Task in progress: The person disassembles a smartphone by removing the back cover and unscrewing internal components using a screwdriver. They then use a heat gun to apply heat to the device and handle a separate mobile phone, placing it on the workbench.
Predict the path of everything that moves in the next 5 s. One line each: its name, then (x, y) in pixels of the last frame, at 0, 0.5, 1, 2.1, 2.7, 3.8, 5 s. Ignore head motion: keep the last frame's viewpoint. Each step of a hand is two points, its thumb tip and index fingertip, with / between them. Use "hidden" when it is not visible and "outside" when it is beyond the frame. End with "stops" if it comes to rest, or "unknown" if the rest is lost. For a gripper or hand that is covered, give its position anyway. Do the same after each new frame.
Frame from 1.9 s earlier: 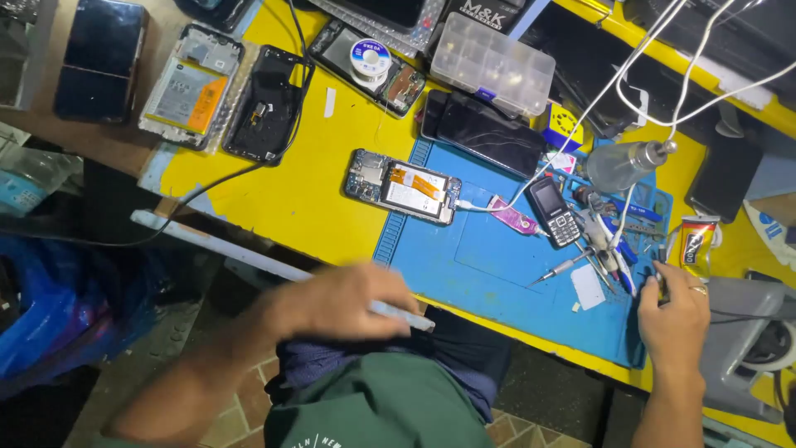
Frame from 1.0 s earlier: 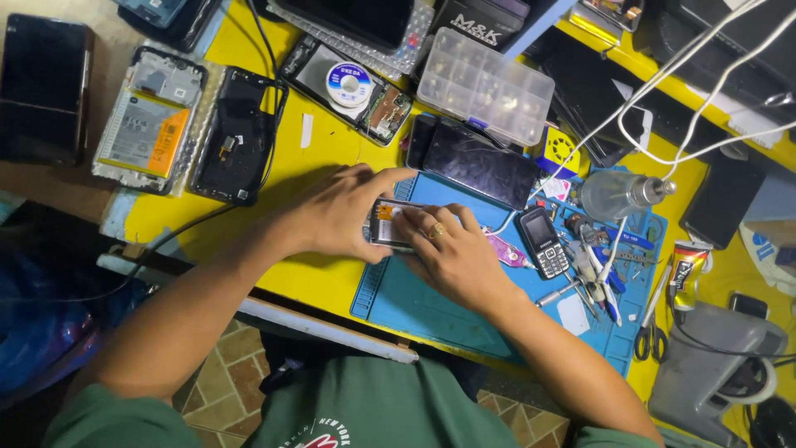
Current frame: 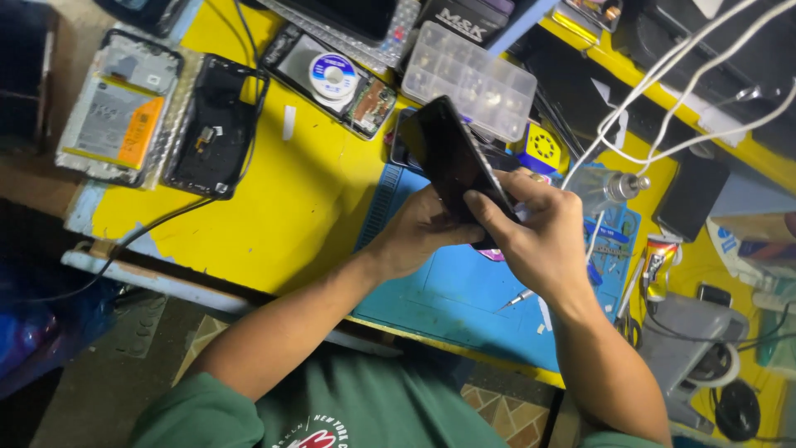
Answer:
opened Samsung smartphone with orange flex cable: (458, 168) (447, 176) (435, 172) (458, 237) (443, 254) (428, 269) (425, 235)
white charging cable: (595, 143) (595, 143) (583, 155) (550, 221) stops
small black plastic speaker cover: (205, 138) (205, 138) (205, 138) (205, 138) (205, 138) hidden (413, 246)
left hand: (488, 234)/(478, 219) (475, 237)/(485, 204) (466, 224)/(473, 196) (470, 282)/(471, 272) (278, 197)/(278, 194) (223, 132)/(219, 126) (396, 233)/(395, 234)
right hand: (465, 195)/(474, 175) (495, 202)/(490, 172) (501, 244)/(508, 233) (462, 277)/(477, 243) (463, 279)/(461, 274) (417, 318)/(428, 286) (414, 267)/(417, 243)

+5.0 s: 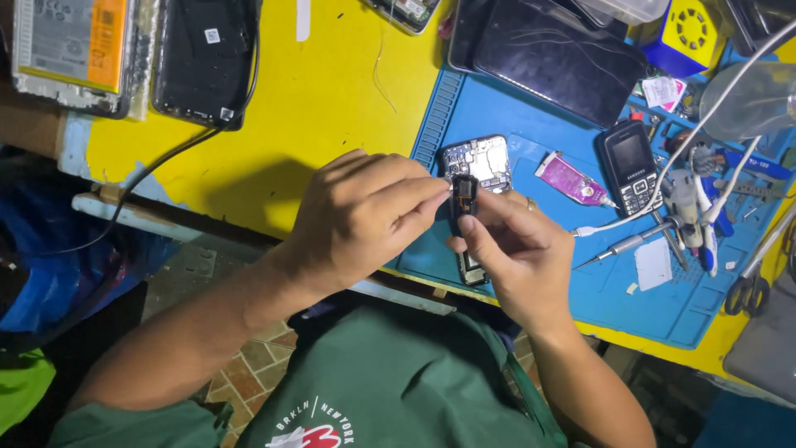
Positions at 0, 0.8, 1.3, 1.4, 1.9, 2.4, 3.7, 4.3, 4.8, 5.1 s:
opened Samsung smartphone with orange flex cable: (479, 180) (479, 180) (479, 180) (479, 180) (479, 180) (479, 180) (480, 206) (492, 200) stops
small black plastic speaker cover: (464, 202) (496, 203) (482, 200) (479, 200) (564, 231) (530, 266) (526, 257) (480, 258) (479, 254) (488, 252)
left hand: (440, 184)/(440, 187) (475, 195)/(475, 190) (466, 190)/(469, 181) (465, 192)/(466, 183) (203, 85)/(201, 83) (477, 268)/(477, 229) (462, 276)/(461, 231) (459, 249)/(460, 245) (454, 268)/(462, 261) (455, 267)/(464, 259)
right hand: (465, 227)/(470, 195) (484, 224)/(500, 201) (477, 213)/(494, 191) (493, 212)/(488, 196) (549, 241)/(562, 234) (524, 280)/(533, 274) (515, 285)/(534, 291) (508, 286)/(497, 282) (499, 278)/(492, 274) (508, 279)/(511, 267)

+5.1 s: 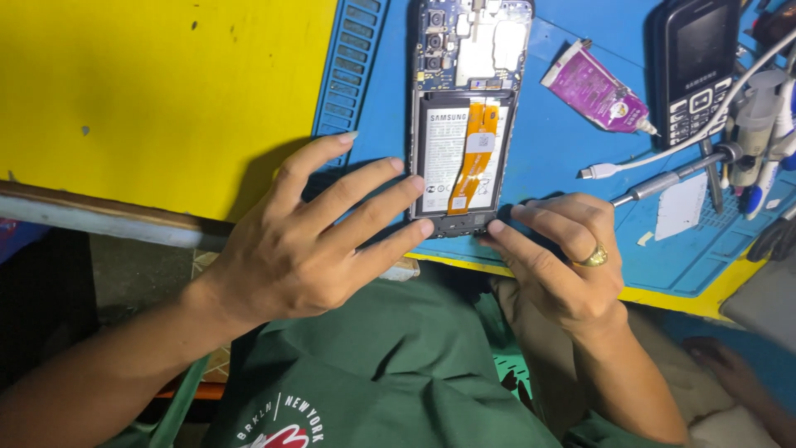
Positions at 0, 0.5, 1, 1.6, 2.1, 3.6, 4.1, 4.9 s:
opened Samsung smartphone with orange flex cable: (468, 118) (467, 118) (464, 128) (462, 155) (455, 158) (469, 164) (464, 167) (460, 165)
left hand: (412, 227)/(424, 217) (415, 229)/(424, 224) (427, 236)/(449, 230) (438, 241)/(448, 229) (435, 243)/(442, 231) (441, 248)/(450, 232) (433, 251)/(444, 235) (430, 237)/(466, 230)
right hand: (490, 238)/(496, 223) (499, 245)/(492, 225) (497, 242)/(498, 229) (499, 232)/(501, 215) (499, 233)/(499, 222) (506, 234)/(503, 218) (514, 228)/(509, 224) (531, 242)/(531, 250)

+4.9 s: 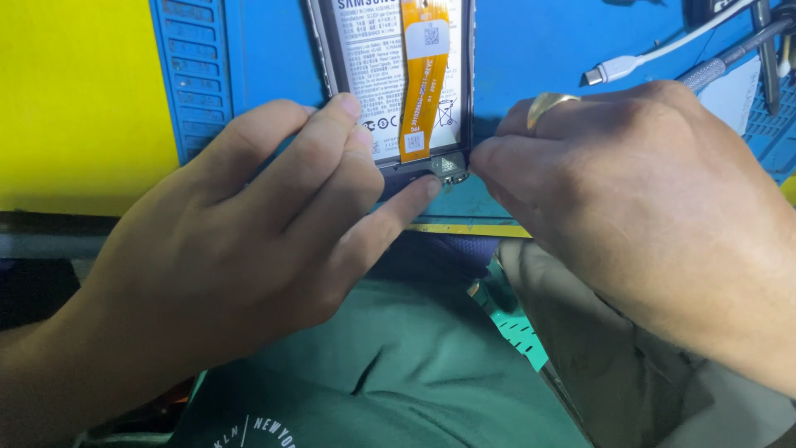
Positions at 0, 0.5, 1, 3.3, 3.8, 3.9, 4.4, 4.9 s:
opened Samsung smartphone with orange flex cable: (400, 72) (404, 61) (402, 58) outside outside outside outside outside
small black plastic speaker cover: (413, 173) (420, 168) (424, 160) stops
silver precision screwdriver: (728, 59) (728, 59) (728, 59) outside (735, 140) (733, 142) (712, 255) (673, 240)
left hand: (381, 193)/(427, 175) (366, 185)/(442, 172) (388, 193)/(429, 163) outside unknown
right hand: (528, 184)/(529, 193) (488, 162)/(484, 163) (468, 173)/(484, 150) (715, 126)/outside (692, 130)/outside (692, 134)/outside unknown

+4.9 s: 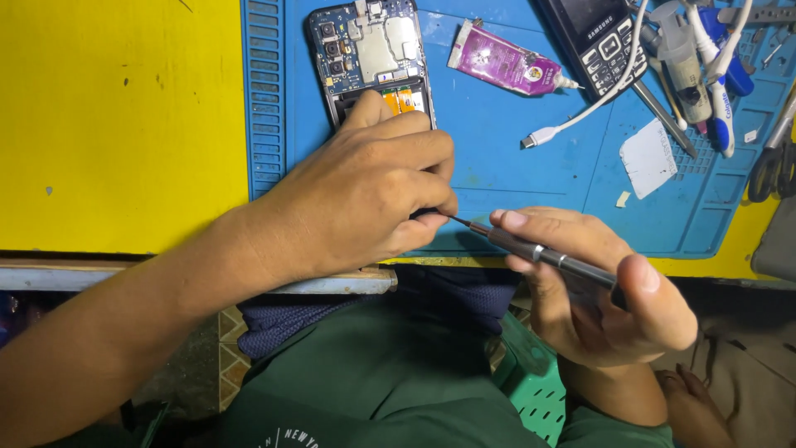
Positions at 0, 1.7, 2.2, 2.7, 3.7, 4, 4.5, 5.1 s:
opened Samsung smartphone with orange flex cable: (377, 100) (377, 137) (377, 137) (377, 137) (405, 165) (404, 159) (404, 155) (388, 160)
silver precision screwdriver: (542, 254) (500, 232) (503, 270) (519, 268) (548, 264) (552, 272) (528, 281) (522, 274)
left hand: (447, 218)/(440, 216) outside unknown
right hand: (544, 271)/(650, 269) (532, 232)/(541, 235) (487, 260)/(515, 296) (494, 282)/(537, 292) (557, 279)/(571, 262) (528, 294)/(540, 264) (474, 294)/(499, 249) (526, 325)/(542, 294)

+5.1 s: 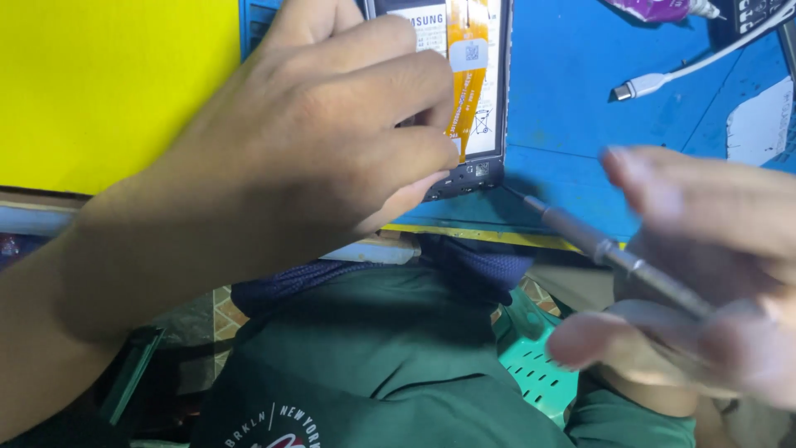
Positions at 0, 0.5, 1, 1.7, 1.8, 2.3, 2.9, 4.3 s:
opened Samsung smartphone with orange flex cable: (463, 85) (459, 82) (468, 61) (455, 73) (454, 75) (446, 85) (446, 81) outside
silver precision screwdriver: (616, 258) (617, 253) (630, 257) (577, 288) (562, 279) (575, 253) (564, 254) (717, 222)
left hand: (449, 143)/(403, 160) (457, 153)/(410, 170) (480, 168)/(438, 168) (439, 164)/(428, 180) (439, 163)/(428, 179) (406, 147)/(388, 150) (426, 154)/(398, 149) (525, 155)/(496, 155)
right hand: (619, 324)/(669, 295) (618, 269)/(678, 255) (632, 274)/(624, 239) (551, 290)/(575, 284) (517, 301)/(586, 345) (569, 308)/(596, 285) (554, 255)/(592, 306) (721, 206)/outside

